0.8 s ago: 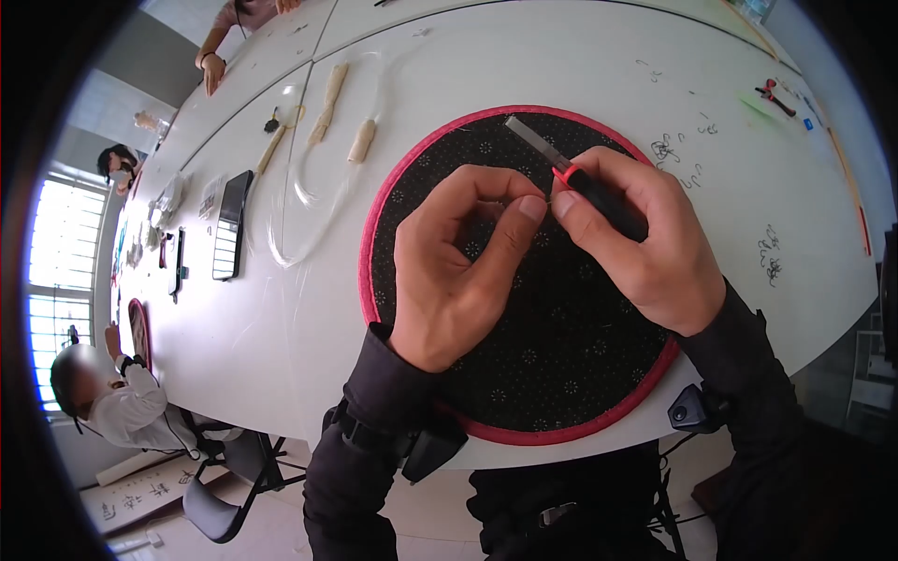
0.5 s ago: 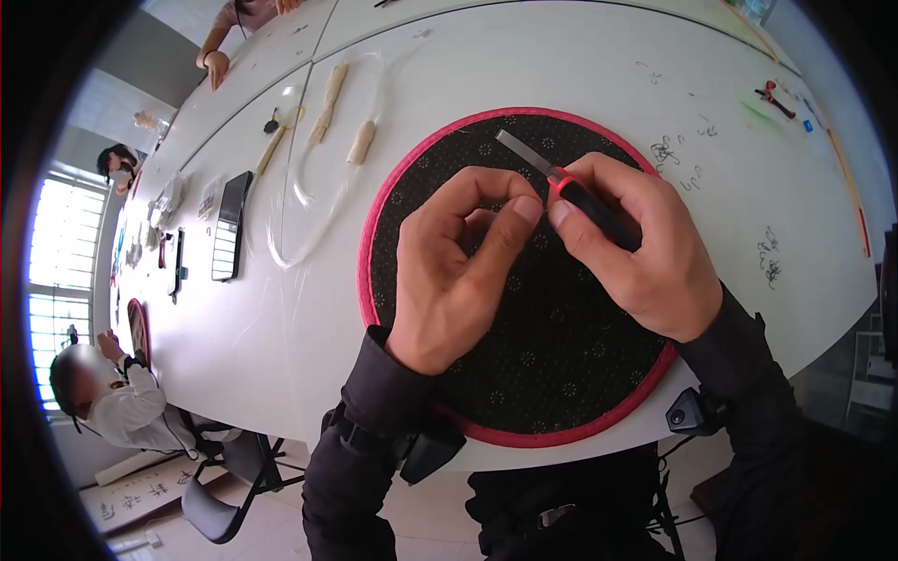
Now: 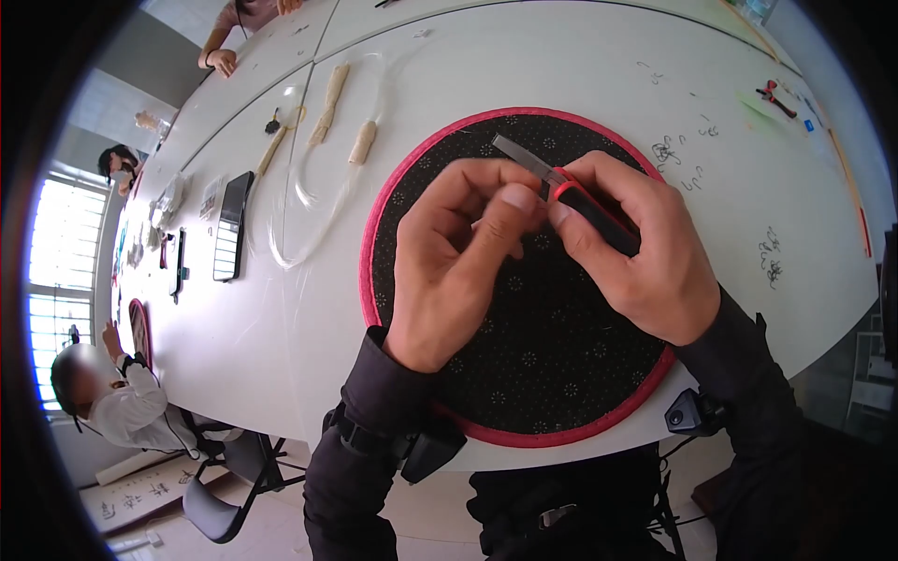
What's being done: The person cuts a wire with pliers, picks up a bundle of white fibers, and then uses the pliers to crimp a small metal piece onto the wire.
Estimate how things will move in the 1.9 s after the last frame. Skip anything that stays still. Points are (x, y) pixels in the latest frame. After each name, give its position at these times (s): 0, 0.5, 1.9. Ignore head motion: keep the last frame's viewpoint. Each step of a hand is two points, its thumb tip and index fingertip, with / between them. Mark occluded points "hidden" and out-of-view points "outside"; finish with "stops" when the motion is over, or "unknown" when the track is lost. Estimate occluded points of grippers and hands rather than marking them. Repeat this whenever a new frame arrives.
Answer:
left hand: (523, 191)/(526, 190) (536, 213)/(532, 196) (543, 219)/(537, 190)

